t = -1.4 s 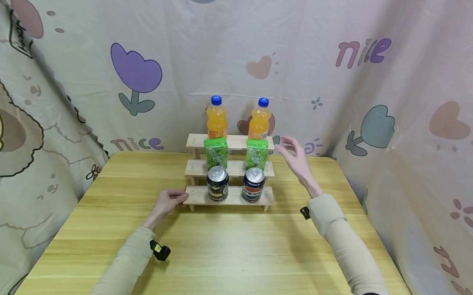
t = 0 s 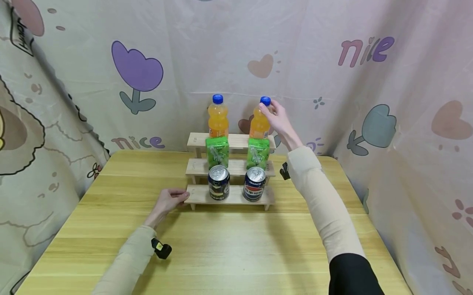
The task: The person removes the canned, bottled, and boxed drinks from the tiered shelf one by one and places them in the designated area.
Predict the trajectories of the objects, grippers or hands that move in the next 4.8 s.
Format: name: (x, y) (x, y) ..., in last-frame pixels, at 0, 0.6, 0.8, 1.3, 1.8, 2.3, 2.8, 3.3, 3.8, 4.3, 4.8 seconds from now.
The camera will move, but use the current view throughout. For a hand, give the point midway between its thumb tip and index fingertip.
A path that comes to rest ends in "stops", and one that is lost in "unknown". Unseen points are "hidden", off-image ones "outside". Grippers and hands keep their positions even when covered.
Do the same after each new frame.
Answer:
orange drink bottle with blue cap: (261, 120) (266, 116) (275, 115) (299, 131) (307, 155) (309, 167) stops
right hand: (257, 100) (265, 95) (275, 93) (301, 111) (311, 140) (312, 152) (313, 151) (290, 130) (242, 109) (216, 102) (209, 97)

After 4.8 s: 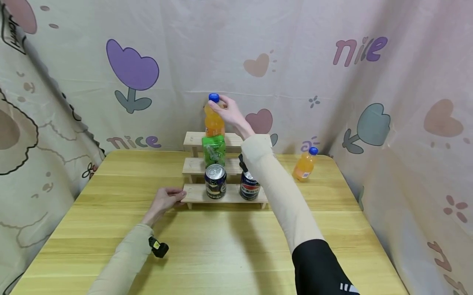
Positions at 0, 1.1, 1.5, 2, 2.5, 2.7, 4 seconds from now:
orange drink bottle with blue cap: (214, 116) (236, 108) (270, 106) (291, 127) (288, 150) (286, 157) (283, 166)
right hand: (205, 96) (232, 84) (269, 83) (291, 108) (289, 135) (287, 143) (279, 140)

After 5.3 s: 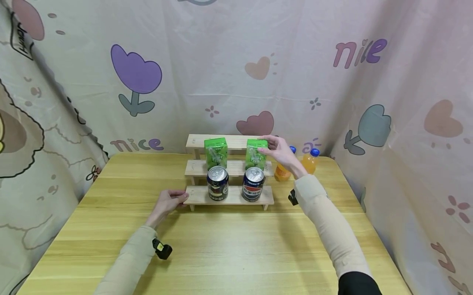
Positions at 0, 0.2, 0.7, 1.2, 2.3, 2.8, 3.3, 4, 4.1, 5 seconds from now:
green drink carton: (256, 154) (259, 154) (275, 157) (296, 166) (313, 181) (315, 184) stops
right hand: (253, 144) (257, 144) (275, 147) (297, 156) (314, 172) (315, 176) (318, 178) (316, 154) (311, 151) (242, 146)

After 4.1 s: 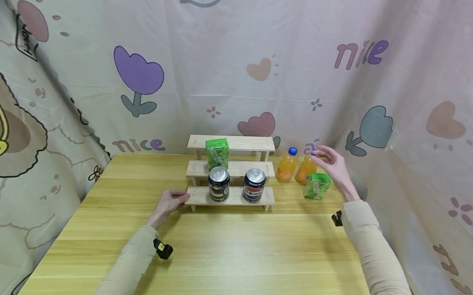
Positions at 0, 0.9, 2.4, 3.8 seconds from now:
green drink carton: (217, 153) (217, 153) (217, 154) (265, 142)
right hand: (312, 152) (243, 147) (214, 146) (267, 132)

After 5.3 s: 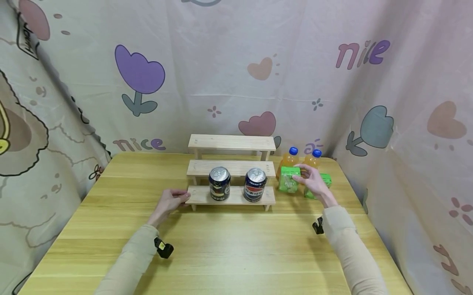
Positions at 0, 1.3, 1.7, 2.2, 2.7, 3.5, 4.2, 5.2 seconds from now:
dark Pepsi can: (254, 184) (254, 184) (254, 184) (254, 184) (255, 185) (256, 184) (270, 186) (309, 194)
right hand: (290, 173) (294, 172) (288, 168) (266, 174) (250, 181) (251, 180) (266, 181) (310, 191)

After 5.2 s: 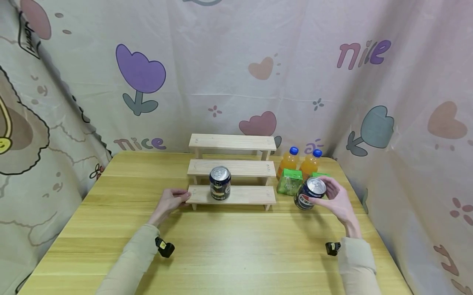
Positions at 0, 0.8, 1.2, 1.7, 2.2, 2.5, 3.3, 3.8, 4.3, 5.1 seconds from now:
dark Pepsi can: (310, 193) (324, 200) stops
right hand: (310, 191) (324, 197) (325, 198) (325, 196) (330, 182) (314, 172) (254, 173) (225, 179) (214, 178) (217, 176)

